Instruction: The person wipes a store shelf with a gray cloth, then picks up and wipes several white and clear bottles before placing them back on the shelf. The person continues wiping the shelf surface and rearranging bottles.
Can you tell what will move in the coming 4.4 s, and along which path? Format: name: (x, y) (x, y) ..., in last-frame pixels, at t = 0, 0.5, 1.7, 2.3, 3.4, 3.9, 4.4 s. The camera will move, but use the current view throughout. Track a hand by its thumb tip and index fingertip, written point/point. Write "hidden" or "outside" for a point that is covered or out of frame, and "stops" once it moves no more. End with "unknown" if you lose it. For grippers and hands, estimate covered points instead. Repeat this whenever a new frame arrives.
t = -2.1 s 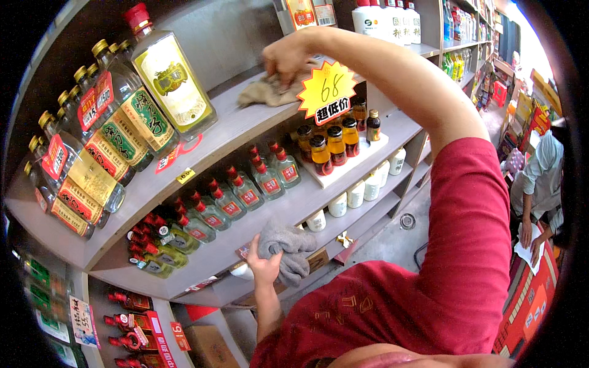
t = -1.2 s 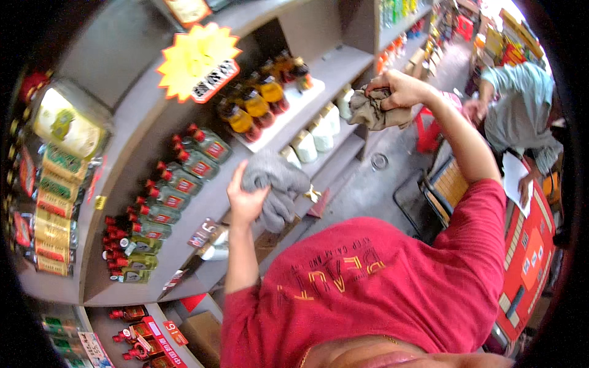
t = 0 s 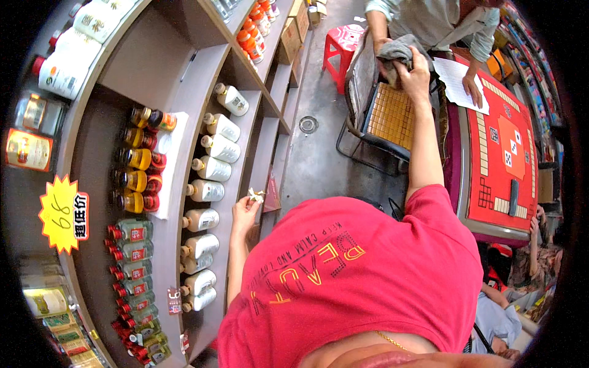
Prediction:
gray cloth: (399, 51) (452, 80) hidden hidden hidden hidden hidden
white ceramic bottle with gold cap: (222, 148) (222, 148) (222, 148) (222, 148) (222, 148) (230, 149) (198, 125)
left hand: (259, 201)/(253, 197) (220, 216)/(237, 212) (237, 258)/(240, 264) (253, 263)/(254, 270) (259, 250)/(257, 257) (263, 253)/(260, 258) (253, 241)/(249, 247)
right hand: (396, 61)/(411, 46) (331, 92)/(322, 83) (228, 187)/(239, 191) (241, 198)/(243, 194) (220, 149)/(204, 142) (225, 149)/(219, 139) (189, 106)/(179, 88)

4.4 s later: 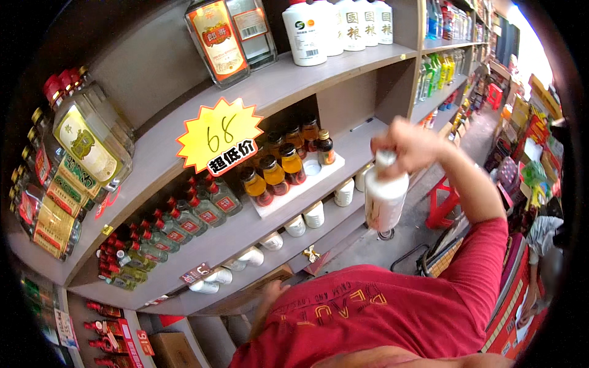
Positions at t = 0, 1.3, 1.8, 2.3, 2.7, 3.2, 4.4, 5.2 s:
clear square bottle with red-orange label: (219, 41) (219, 41) (208, 45) (152, 78) (138, 84) (124, 99) stops
clear square bottle with yellow-orange label: (253, 32) (253, 32) (253, 32) (253, 32) (253, 32) (236, 30) (148, 86) (162, 75)
white ceramic bottle with gold cap: (385, 198) (209, 54) (173, 96) stops
left hand: (290, 286)/(281, 287) (266, 297)/(260, 302) (267, 301)/(264, 305) (265, 311)/(261, 315) (264, 315)/(261, 321) (265, 308)/(261, 314) (268, 313)/(264, 317) (270, 318)/(266, 323)
right hand: (383, 177)/(382, 156) (233, 5)/outside outside (139, 21)/(149, 18) (137, 23)/(145, 14) outside (118, 28)/(136, 7) (133, 22)/(135, 21)

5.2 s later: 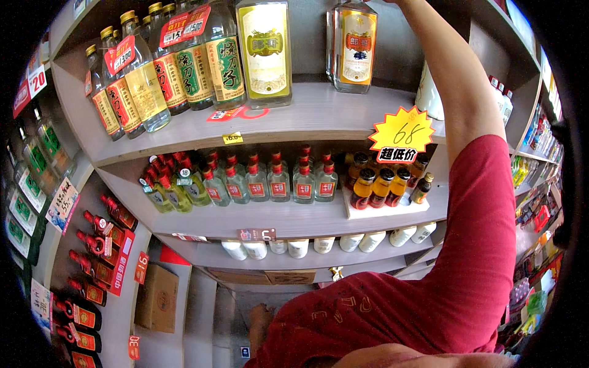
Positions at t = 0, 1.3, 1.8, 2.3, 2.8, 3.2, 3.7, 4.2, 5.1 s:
white ceramic bottle with gold cap: (428, 94) (431, 70) (430, 67) hidden hidden hidden (426, 67) stops
white ceramic bottle with gold cap: (401, 236) (401, 236) (401, 236) (401, 236) (401, 236) (399, 236) (412, 242) (498, 210) (409, 62)
left hand: (275, 308)/(266, 311) (310, 221)/(305, 217) (311, 222)/(307, 219) (312, 219)/(308, 216) (310, 217)/(306, 214) (303, 217)/(299, 216) (310, 218)/(303, 216) (315, 222)/(307, 215) (318, 223)/(311, 218)
right hand: outside (424, 40)/(429, 39) (424, 40)/(432, 35) (480, 159)/(480, 152) (412, 236)/(417, 236) (403, 222)/(407, 212) (416, 236)/(422, 231) (516, 179)/(514, 165) (407, 21)/(417, 27)

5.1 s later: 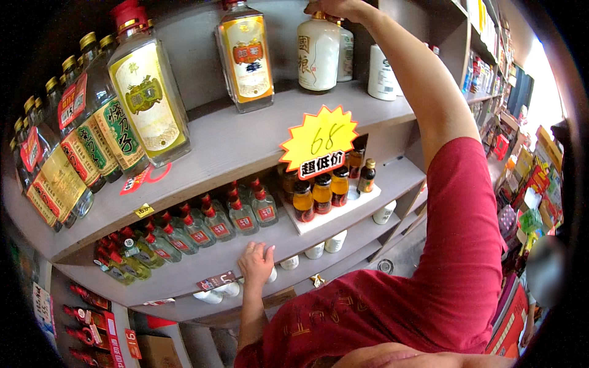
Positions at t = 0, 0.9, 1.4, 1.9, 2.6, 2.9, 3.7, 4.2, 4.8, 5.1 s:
white ceramic bottle with gold cap: (318, 53) (306, 55) stops
white ceramic bottle with gold cap: (384, 213) (384, 213) (384, 213) (384, 213) (384, 215) (404, 230) (385, 67) (348, 62) (355, 61) hidden
left hand: (273, 248)/(265, 245) (273, 248)/(265, 247) (266, 252)/(259, 251) (256, 244)/(253, 246) (252, 243)/(248, 243) (255, 250)/(248, 247) (272, 246)/(262, 243) stops
right hand: (307, 10)/(320, 13) (302, 29)/(302, 23) (442, 140)/(434, 119) (398, 212)/(403, 206) (385, 204)/(388, 198) (405, 220)/(410, 212) outside/(389, 3) (341, 19)/(346, 19) (343, 26)/(348, 19) unknown

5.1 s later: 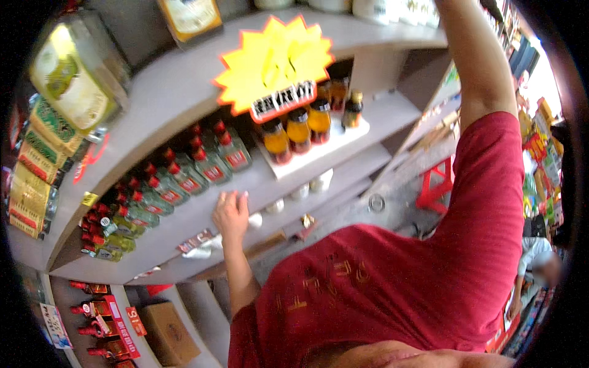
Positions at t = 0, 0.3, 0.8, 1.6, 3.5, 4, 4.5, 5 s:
white ceramic bottle with gold cap: (321, 180) (321, 180) (321, 180) (318, 182) outside outside outside outside
left hand: (244, 195)/(237, 194) (242, 195)/(236, 195) (237, 192)/(232, 193) (232, 196)/(226, 196) (249, 195)/(241, 195) (248, 196)/(238, 197) (244, 198)/(234, 197) (253, 198)/(243, 196)

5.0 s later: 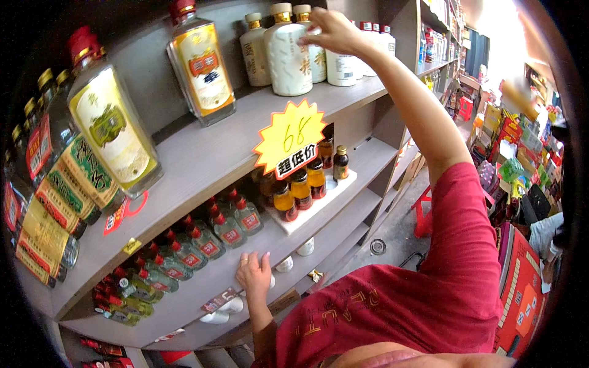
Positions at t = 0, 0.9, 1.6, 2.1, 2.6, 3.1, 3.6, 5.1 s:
white ceramic bottle with gold cap: (289, 58) (276, 59) hidden hidden hidden (279, 55) stops
white ceramic bottle with gold cap: (306, 247) (306, 247) (306, 247) (306, 247) (307, 244) (370, 232) (400, 85) (322, 54)
right hand: (296, 40)/(309, 25) (290, 81)/(299, 71) (365, 173)/(365, 163) (316, 240)/(312, 231) (297, 235)/(289, 222) (368, 227)/(367, 214) (392, 16)/(387, 14) (303, 17)/(310, 18)

